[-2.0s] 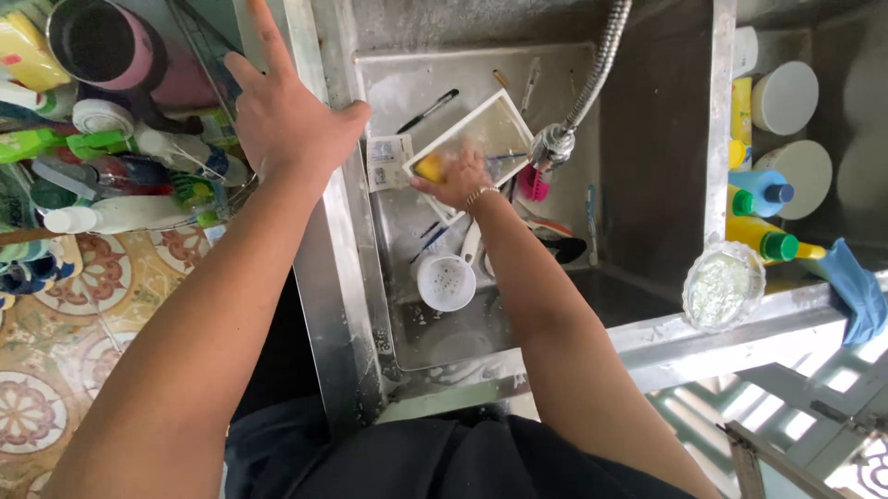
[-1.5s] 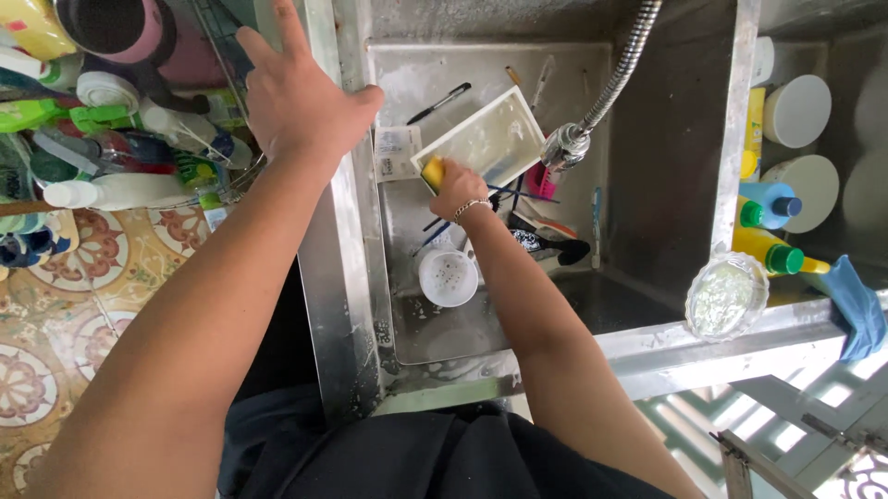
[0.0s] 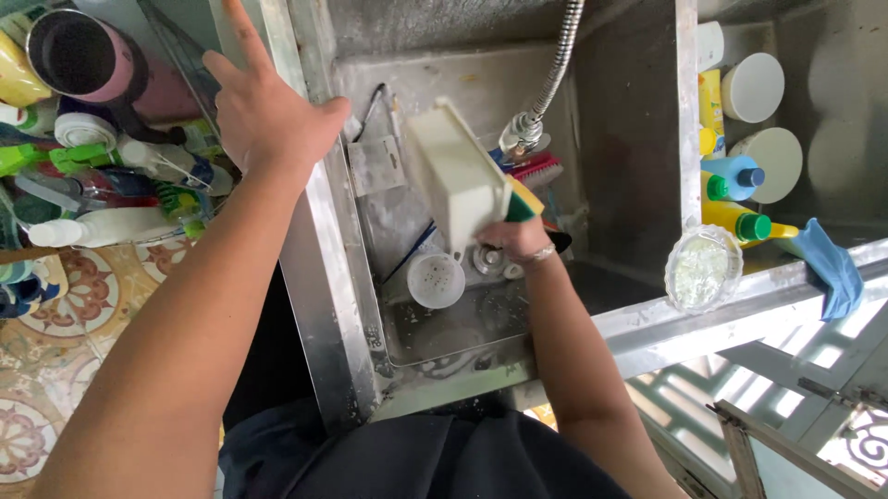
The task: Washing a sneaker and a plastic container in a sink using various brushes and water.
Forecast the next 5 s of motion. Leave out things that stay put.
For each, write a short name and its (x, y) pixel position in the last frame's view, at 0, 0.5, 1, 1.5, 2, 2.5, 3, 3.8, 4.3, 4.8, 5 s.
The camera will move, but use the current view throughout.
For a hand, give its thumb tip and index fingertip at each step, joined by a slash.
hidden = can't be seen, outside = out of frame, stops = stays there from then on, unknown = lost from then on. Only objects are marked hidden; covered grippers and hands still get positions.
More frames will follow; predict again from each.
cream rectangular plastic container: (458, 169) (524, 84) (542, 68) (542, 68) (489, 118) (457, 197) (393, 240) (420, 196) (418, 235) (465, 285) (476, 282)
yellow and green sponge: (522, 201) (484, 106) (461, 127) (415, 205) stops
black hairbrush: (535, 230) (535, 230) (535, 230) (535, 230) (535, 230) (535, 230) (512, 244) (485, 261) (527, 286) (479, 341) (488, 348)
left hand: (336, 105)/outside (339, 102)/outside (343, 95)/outside (344, 94)/outside (345, 89)/outside (343, 92)/(297, 30) (366, 312)/(339, 202) (379, 262)/(344, 169) (395, 270)/(343, 197) (436, 314)/(391, 254) (460, 338)/(406, 259)
right hand: (487, 240)/(478, 189) (486, 111)/(493, 87) (458, 142)/(465, 101) (436, 188)/(440, 142) (456, 174)/(448, 156) (460, 293)/(450, 277) (515, 269)/(524, 241) (495, 275)/(507, 269) (528, 349)/(534, 320) (484, 402)/(494, 386) (511, 403)/(515, 387)

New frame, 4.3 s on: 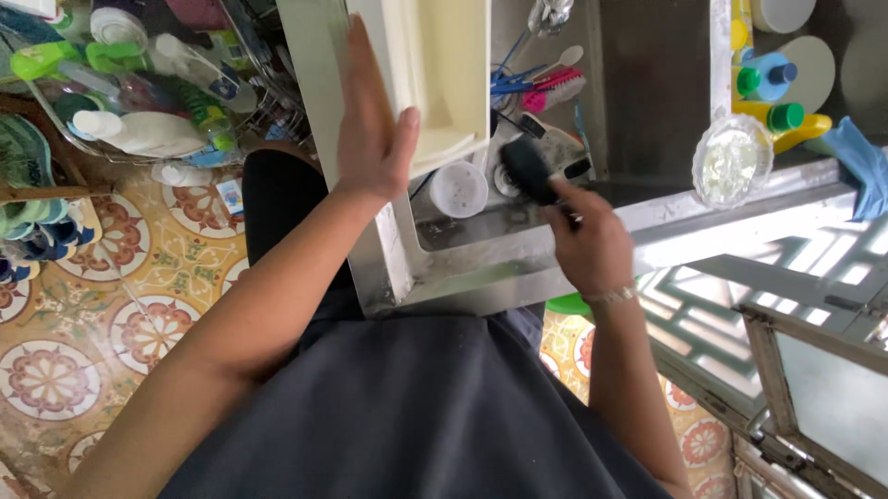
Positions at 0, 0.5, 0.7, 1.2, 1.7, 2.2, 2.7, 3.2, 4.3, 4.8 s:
cream rectangular plastic container: (433, 72) (479, 129) (489, 132) (506, 151) (510, 154) (509, 156) (512, 152) (500, 144) (521, 165) (515, 208)
black hairbrush: (536, 176) (494, 226) (503, 237) (531, 236) (497, 250) (524, 259) (533, 211) (499, 124) (507, 178) (551, 163)
left hand: (413, 112)/(360, 35) (452, 165)/(407, 100) (476, 194)/(421, 118) (485, 214)/(450, 139) (485, 214)/(477, 153) (485, 211)/(469, 141) (487, 223)/(463, 145) (472, 210)/(450, 125) (471, 212)/(467, 130) (470, 236)/(471, 149)
right hand: (542, 216)/(546, 187) (503, 257)/(512, 238) (529, 259)/(533, 243) (537, 266)/(545, 249) (518, 277)/(521, 256) (534, 283)/(537, 263) (540, 238)/(550, 223) (508, 160)/(524, 131) (510, 203)/(519, 174) (551, 197)/(566, 172)

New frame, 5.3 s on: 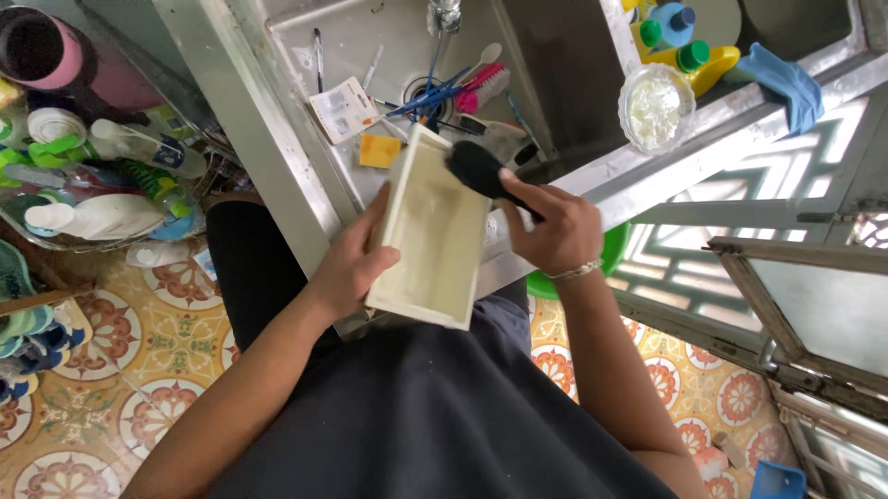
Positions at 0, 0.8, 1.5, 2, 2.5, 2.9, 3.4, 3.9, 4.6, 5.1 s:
cream rectangular plastic container: (433, 233) (326, 148) (366, 151) (370, 140) (419, 226) (432, 238) (433, 236) (430, 235) stops
black hairbrush: (484, 173) (461, 149) (470, 140) stops
white scrub brush with orange handle: (497, 128) (497, 128) (494, 152) (494, 156) (495, 166) (478, 180) (485, 178) (463, 175) (482, 191) (486, 225)
left hand: (395, 250)/(394, 183) (330, 224)/(308, 165) (345, 203)/(312, 150) (333, 201)/(315, 129) (389, 271)/(372, 170) (407, 271)/(375, 183) (414, 270)/(382, 180) (420, 276)/(388, 177) (391, 268)/(367, 176) (404, 273)/(386, 175)
right hand: (500, 198)/(500, 171) (475, 157)/(480, 141) (503, 152)/(506, 146) (386, 198)/(371, 185) (494, 177)/(506, 161) (470, 184)/(483, 176) (480, 185)/(490, 177) (463, 182)/(470, 171) (484, 199)/(491, 189) (481, 240)/(486, 226)

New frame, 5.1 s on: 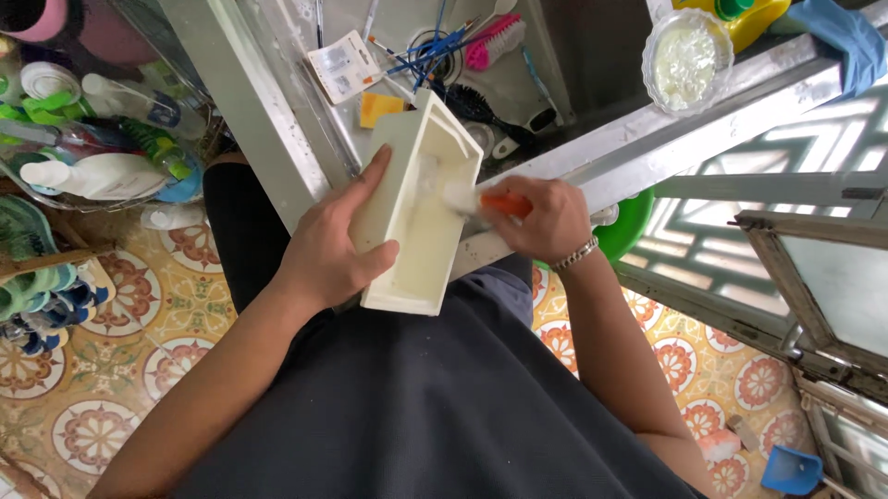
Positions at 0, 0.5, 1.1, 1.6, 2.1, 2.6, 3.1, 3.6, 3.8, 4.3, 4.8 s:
cream rectangular plastic container: (419, 205) (413, 201) (359, 126) (403, 133) (387, 165) (412, 209) (400, 195) (395, 195) (391, 173) (347, 143) (330, 134)
white scrub brush with orange handle: (486, 201) (477, 196) (514, 202) (572, 119) (520, 183) (473, 256) (459, 246) (451, 224) (458, 226) (407, 248) (392, 216)
left hand: (396, 249)/(379, 145) (392, 244)/(368, 145) (363, 204)/(286, 106) (353, 209)/(293, 114) (337, 191)/(327, 149) (396, 256)/(354, 185) (373, 251)/(317, 179) (346, 196)/(318, 137) (328, 210)/(310, 185) (318, 240)/(272, 196) (326, 225)/(267, 180)
right hand: (482, 216)/(488, 202) (481, 202)/(489, 189) (500, 221)/(508, 208) (509, 170)/(541, 149) (524, 197)/(541, 173) (477, 267)/(479, 252) (462, 257)/(463, 245) (459, 248)/(457, 244) (453, 231)/(463, 220) (403, 259)/(414, 240) (390, 227)/(399, 206)

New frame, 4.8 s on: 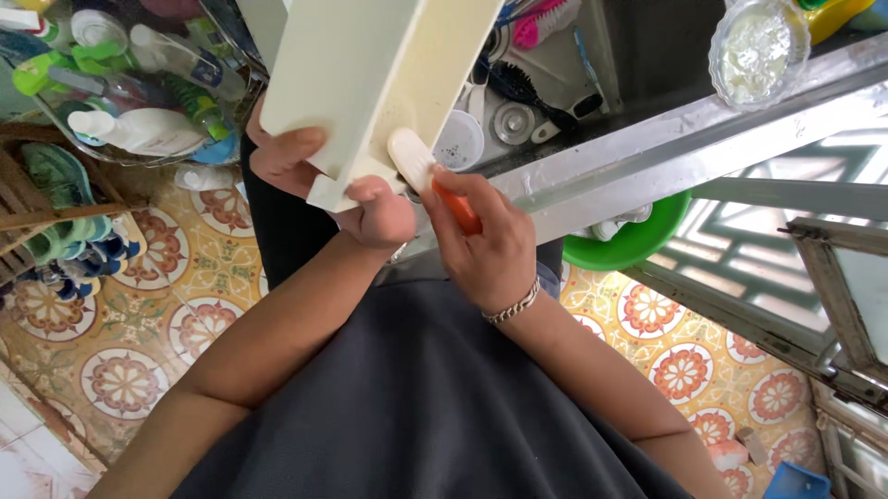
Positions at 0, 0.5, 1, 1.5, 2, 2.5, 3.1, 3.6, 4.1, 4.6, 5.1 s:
cream rectangular plastic container: (383, 83) (376, 66) (385, 50) (390, 46) (414, 33) (373, 3) (419, 23) (375, 35) (413, 55) (498, 133) (476, 169)
white scrub brush with orange handle: (433, 183) (429, 165) (442, 164) (439, 180) (453, 169) (507, 161) (412, 181) (446, 202) (499, 150) (611, 178) (605, 162)
left hand: (370, 183)/(311, 130) (372, 160)/(317, 106) (367, 147)/(312, 89) (351, 140)/(301, 82) (394, 153)/(338, 85) (385, 150)/(319, 78) (300, 162)/(277, 92) (256, 140)/(258, 86) (283, 121)/(295, 84) (436, 231)/(405, 151) (456, 241)/(470, 234)
right hand: (430, 194)/(442, 173) (427, 177)/(437, 158) (440, 182)/(450, 163) (434, 189)/(446, 171) (441, 172)/(453, 154) (502, 171)/(516, 155) (413, 196)/(427, 171) (437, 214)/(446, 196) (488, 166)/(502, 160) (607, 182)/(624, 182) (598, 174)/(610, 165)

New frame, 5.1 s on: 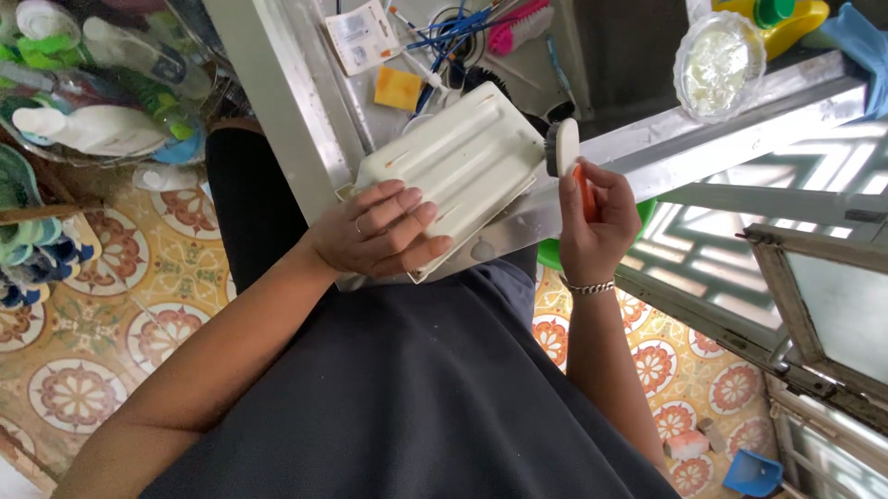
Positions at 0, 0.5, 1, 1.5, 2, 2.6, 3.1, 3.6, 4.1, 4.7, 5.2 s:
cream rectangular plastic container: (451, 173) (456, 178) (448, 195) (444, 195) (451, 187) (437, 193) (449, 188) (449, 28) outside outside outside
white scrub brush with orange handle: (574, 166) (496, 213) (485, 205) (460, 178) (448, 202) (502, 166) (499, 186) (588, 132) (610, 137) (603, 124) (601, 117)
left hand: (433, 243)/(446, 237) (449, 271)/(464, 262) (439, 282)/(459, 281) (444, 282)/(460, 267) (456, 281)/(448, 262) (453, 279)/(441, 254) (447, 268)/(438, 245) (395, 26)/outside outside outside (472, 11)/outside
right hand: (568, 178)/(578, 169) (501, 215)/(512, 202) (489, 209)/(503, 198) (457, 193)/(465, 175) (461, 208)/(476, 188) (500, 181)/(505, 153) (508, 193)/(514, 184) (580, 140)/(596, 124) (598, 144)/(627, 133) (592, 135)/(617, 116) (592, 125)/(618, 111)

